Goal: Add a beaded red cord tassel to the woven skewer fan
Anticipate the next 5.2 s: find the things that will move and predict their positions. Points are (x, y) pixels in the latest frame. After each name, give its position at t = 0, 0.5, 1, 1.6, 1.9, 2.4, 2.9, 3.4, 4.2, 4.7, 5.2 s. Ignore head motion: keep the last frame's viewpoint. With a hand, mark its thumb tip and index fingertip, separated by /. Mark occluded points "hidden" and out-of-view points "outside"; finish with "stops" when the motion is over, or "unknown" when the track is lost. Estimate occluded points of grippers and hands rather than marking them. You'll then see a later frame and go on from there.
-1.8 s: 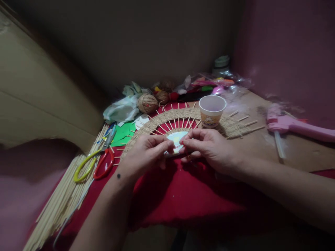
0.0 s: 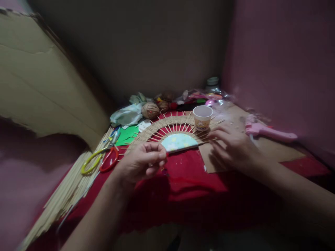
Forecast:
red beaded cord tassel: (161, 178) (168, 171) (162, 167) stops
pink hot glue gun: (260, 130) (256, 128) (234, 144) (197, 173) stops
left hand: (167, 156)/(163, 159) (163, 148)/(160, 150) (155, 147)/(153, 148) (156, 149)/(153, 151) stops
right hand: (213, 141)/(209, 141) (259, 133)/(258, 129) unknown

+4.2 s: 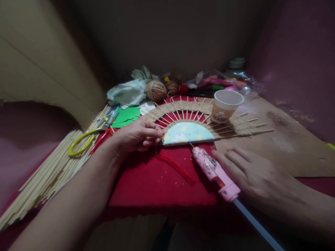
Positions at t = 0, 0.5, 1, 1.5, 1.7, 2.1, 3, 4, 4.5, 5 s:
pink hot glue gun: (216, 174) (216, 174) (219, 173) (217, 174) (215, 173) (218, 173) (217, 174) (215, 173) (245, 183) (224, 176)
right hand: (231, 170)/(213, 154) (231, 170)/(212, 154) (234, 169)/(215, 154) (231, 170)/(212, 154) (228, 169)/(209, 153) (232, 171)/(213, 152) (230, 171)/(212, 152) (228, 169)/(210, 152) (259, 180)/(240, 156) (237, 175)/(220, 155)

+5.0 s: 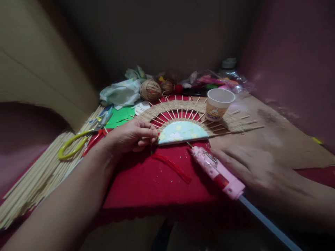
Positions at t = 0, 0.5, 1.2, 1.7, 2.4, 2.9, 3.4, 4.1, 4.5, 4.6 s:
red beaded cord tassel: (164, 160) (163, 160) (163, 160) (174, 165) (181, 178) (185, 179) (180, 177) (182, 178) (180, 175) (180, 176)
pink hot glue gun: (218, 172) (214, 169) (257, 155) (267, 144) (286, 123) stops
left hand: (160, 136)/(155, 139) (160, 136)/(156, 140) (161, 136)/(155, 140) (165, 142)/(161, 144) (184, 146)/(181, 151) (185, 146)/(186, 153) (178, 143)/(180, 147) (180, 141)/(183, 145) stops
right hand: (229, 170)/(213, 152) (220, 165)/(206, 151) (261, 161)/(248, 135) unknown

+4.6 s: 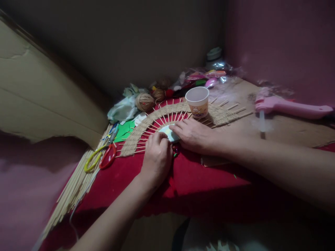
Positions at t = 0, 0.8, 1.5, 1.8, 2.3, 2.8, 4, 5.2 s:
red beaded cord tassel: (172, 174) (170, 173) (166, 167) (166, 167) (166, 164) (174, 161) (167, 171) (167, 171)
left hand: (169, 143)/(172, 146) (169, 141)/(170, 141) (159, 146)/(165, 144) (160, 148)/(164, 149) (163, 151)/(162, 152) (171, 158)/(174, 161) (150, 125)/(154, 126) (150, 126)/(151, 133)
right hand: (176, 134)/(171, 130) (175, 135)/(169, 130) (175, 142)/(169, 128) (173, 141)/(169, 124) (174, 141)/(167, 123) (173, 136)/(169, 123) (176, 111)/(177, 125) (175, 127)/(175, 128)

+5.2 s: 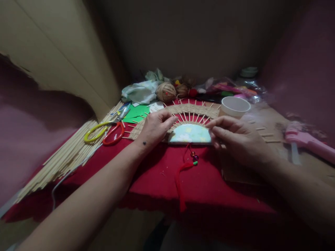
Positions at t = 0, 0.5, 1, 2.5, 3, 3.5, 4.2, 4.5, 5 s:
left hand: (176, 118)/(174, 125) (179, 121)/(176, 128) (177, 130)/(180, 130) (183, 143)/(185, 139) (183, 143)/(185, 140) (183, 142)/(185, 140) (182, 135)/(185, 137) (201, 135)/(205, 124) (202, 135)/(203, 142)
right hand: (212, 128)/(209, 129) (211, 126)/(222, 146) (206, 133)/(209, 136) (193, 142)/(194, 144) (193, 142)/(191, 147) (208, 126)/(205, 130) (207, 124)/(213, 141) (205, 125)/(212, 143) (200, 134)/(213, 152)

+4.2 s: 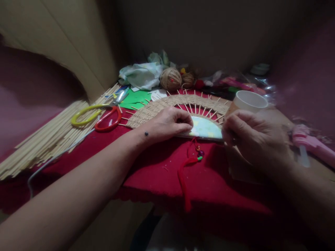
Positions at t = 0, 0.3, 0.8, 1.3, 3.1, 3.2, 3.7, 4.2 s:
left hand: (189, 127)/(193, 130) (220, 127)/(224, 116) (221, 128)/(219, 136) (218, 125)/(219, 131) unknown
right hand: (224, 117)/(230, 136) (225, 116)/(228, 138) (216, 127)/(229, 149) (215, 126)/(228, 145) (201, 133)/(200, 135) (200, 133)/(200, 136) (199, 136)/(201, 140) (208, 134)/(202, 136)

